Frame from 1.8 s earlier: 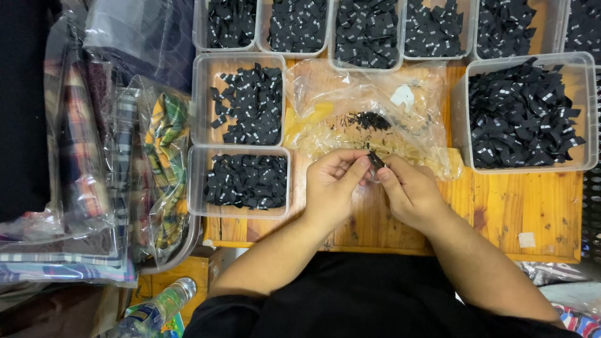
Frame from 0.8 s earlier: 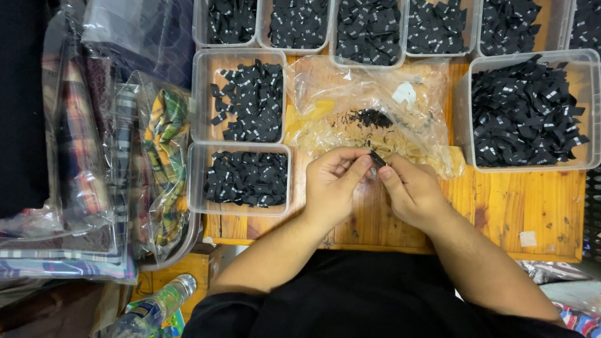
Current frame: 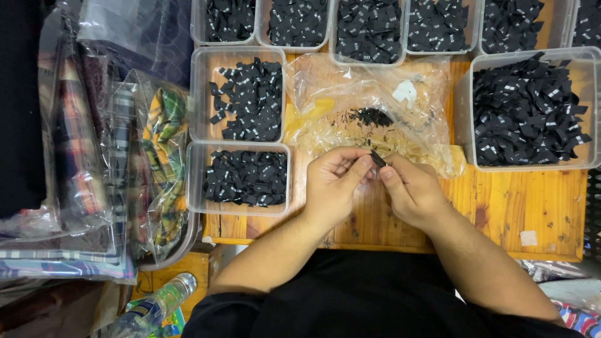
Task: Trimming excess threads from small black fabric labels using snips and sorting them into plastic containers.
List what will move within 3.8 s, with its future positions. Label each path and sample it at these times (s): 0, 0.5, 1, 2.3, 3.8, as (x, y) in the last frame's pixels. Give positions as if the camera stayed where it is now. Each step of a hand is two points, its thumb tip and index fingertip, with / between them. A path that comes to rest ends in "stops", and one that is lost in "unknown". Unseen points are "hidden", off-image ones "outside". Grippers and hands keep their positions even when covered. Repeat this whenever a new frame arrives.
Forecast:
black thread snips: (381, 164) (381, 164) (389, 160) (481, 24) (360, 6)
left hand: (369, 158)/(369, 152) (370, 157)/(370, 152) (369, 157)/(370, 153) (359, 160)/(372, 173) (374, 173)/(383, 194)
right hand: (387, 162)/(378, 178) (386, 163)/(378, 178) (395, 160)/(380, 176) (471, 29)/(491, 49) (348, 15)/(361, 35)

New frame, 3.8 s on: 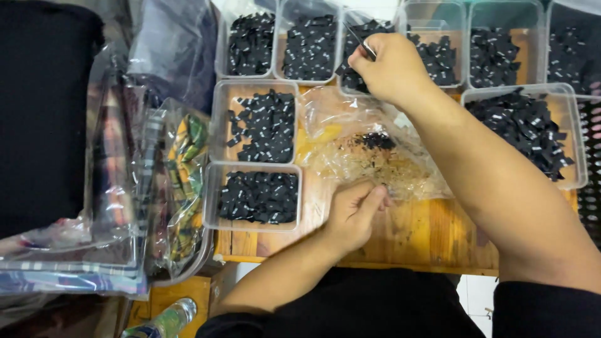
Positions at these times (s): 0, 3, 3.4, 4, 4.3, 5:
black thread snips: (365, 48) (588, 220) (525, 142) (511, 139) (552, 141) (465, 185)
small black fabric label: hidden hidden hidden hidden (490, 137) (388, 173)
left hand: (382, 188)/(389, 207) (372, 181)/(386, 188) (373, 181)/(387, 188) (374, 181)/(386, 186) (385, 186)/(386, 184) (385, 183)/(382, 168)
right hand: (355, 54)/(366, 70) (516, 233)/(562, 235) (498, 150)/(527, 155) (497, 148)/(515, 150) (499, 142)/(536, 156) (421, 177)/(444, 192)

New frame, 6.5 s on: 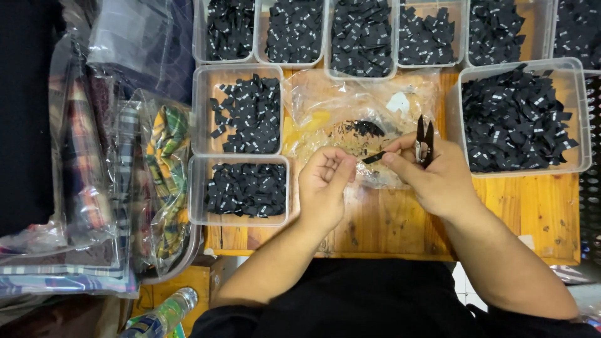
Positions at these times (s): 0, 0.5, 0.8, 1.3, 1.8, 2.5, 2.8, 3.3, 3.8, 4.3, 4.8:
black thread snips: (424, 146) (412, 156) (385, 170) (381, 169) (380, 171) (384, 171) stops
small black fabric label: (373, 158) (365, 158) (357, 157) (357, 159) (360, 162) stops
left hand: (348, 157)/(349, 159) (365, 168)/(361, 154) (355, 163)/(354, 155) (356, 160)/(357, 152) (358, 165)/(360, 159) stops
right hand: (386, 155)/(386, 149) (382, 163)/(379, 148) (389, 172)/(377, 162) (380, 172)/(374, 166) (379, 176)/(374, 176) (381, 176)/(383, 164) (376, 177)/(377, 160) (378, 180)/(378, 169) (379, 184)/(378, 171) stops

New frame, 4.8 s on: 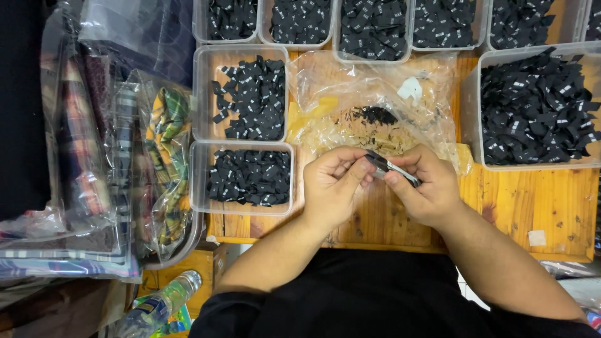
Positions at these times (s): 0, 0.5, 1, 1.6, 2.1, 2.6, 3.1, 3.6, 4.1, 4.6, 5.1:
black thread snips: (392, 167) (392, 167) (390, 162) (395, 157) (392, 162) (392, 162) (392, 163) (393, 162) (393, 162) (399, 152) (401, 146)
left hand: (367, 160)/(368, 152) (367, 159)/(368, 153) (364, 154)/(366, 151) (362, 151)/(364, 147) (364, 153)/(365, 147) (365, 154)/(366, 149) (365, 154)/(365, 149) (365, 153)/(367, 149) (365, 154)/(366, 149) (366, 149)/(367, 139) (358, 149)/(357, 135)
right hand: (391, 173)/(391, 164) (390, 173)/(390, 165) (390, 168)/(390, 161) (394, 161)/(394, 155) (392, 165)/(393, 160) (391, 166)/(392, 163) (391, 164)/(393, 161) (392, 167)/(392, 161) (393, 164)/(394, 160) (397, 157)/(403, 146) (400, 149)/(405, 140)

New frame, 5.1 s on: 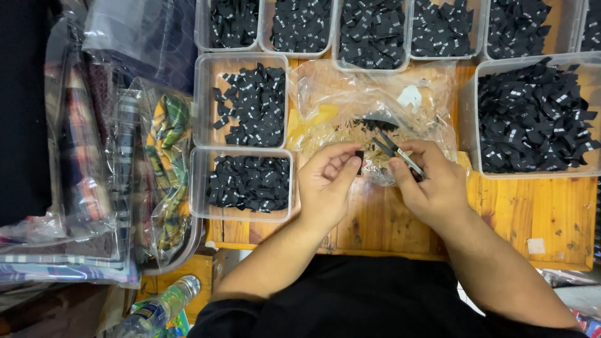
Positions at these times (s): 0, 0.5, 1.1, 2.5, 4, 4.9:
black thread snips: (399, 154) (401, 164) (405, 163) (391, 165) (386, 173) (388, 175)
small black fabric label: (359, 158) (370, 162) (378, 162) (362, 152) (370, 158) (374, 161)
left hand: (356, 157)/(355, 143) (362, 160)/(358, 150) (365, 164)/(360, 160) (357, 156)/(357, 147) (369, 161)/(370, 159) (372, 165)/(374, 162)
right hand: (398, 157)/(403, 148) (400, 164)/(387, 155) (391, 165)/(389, 157) (392, 171)/(386, 158) (395, 180)/(384, 172) (392, 181)/(390, 172)

